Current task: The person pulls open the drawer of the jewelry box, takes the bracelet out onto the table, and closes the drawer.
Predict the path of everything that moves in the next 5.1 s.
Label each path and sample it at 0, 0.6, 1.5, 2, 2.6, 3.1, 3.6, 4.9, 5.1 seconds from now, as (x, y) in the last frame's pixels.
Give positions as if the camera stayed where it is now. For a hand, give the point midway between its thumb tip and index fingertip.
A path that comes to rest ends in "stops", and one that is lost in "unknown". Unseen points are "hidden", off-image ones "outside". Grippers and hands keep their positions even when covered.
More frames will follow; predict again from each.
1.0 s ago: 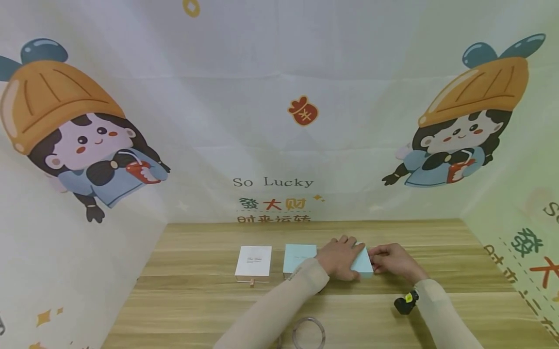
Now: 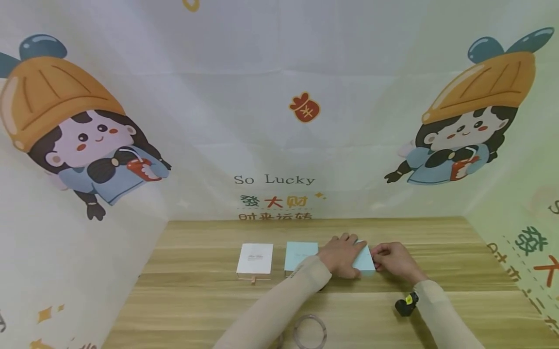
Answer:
right hand: (359, 251) (366, 251) (376, 251) (380, 251) (384, 251) (385, 251) (386, 250) (364, 250) (363, 251)

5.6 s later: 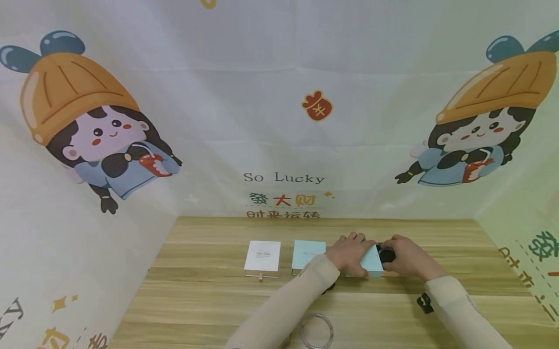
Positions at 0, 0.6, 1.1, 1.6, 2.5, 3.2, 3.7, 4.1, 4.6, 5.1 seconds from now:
translucent bangle bracelet: (390, 256) (389, 256) (393, 255) (392, 269) (372, 313) (369, 321) stops
right hand: (367, 252) (366, 252) (370, 249) (367, 259) (351, 305) (347, 313) (347, 307) (359, 290) (369, 258) (383, 230)

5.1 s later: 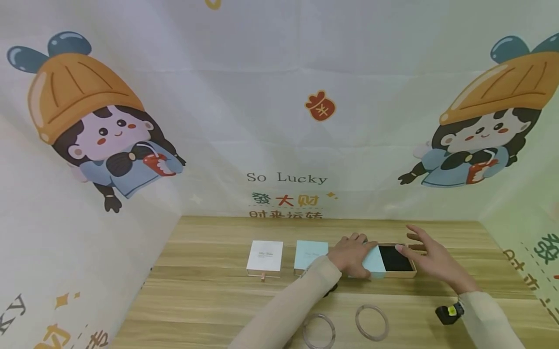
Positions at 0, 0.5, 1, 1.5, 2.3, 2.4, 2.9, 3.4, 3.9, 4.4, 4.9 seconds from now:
right hand: (386, 231) (401, 231) (396, 249) (395, 250) (396, 251) (396, 252) (392, 252) (380, 253) (369, 253) (369, 252) (369, 243)

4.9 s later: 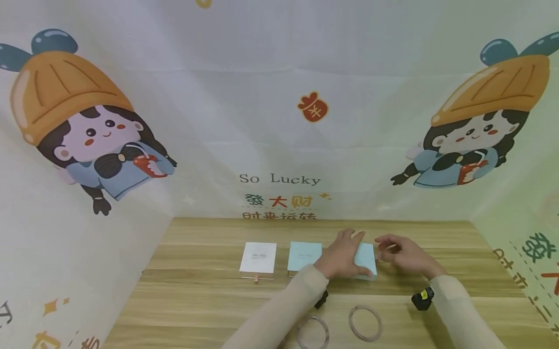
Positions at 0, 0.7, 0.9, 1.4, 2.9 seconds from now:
left hand: (356, 246) (342, 259) (343, 261) (339, 256) (336, 237)
right hand: (362, 243) (356, 247) (356, 248) (363, 253) (366, 264)

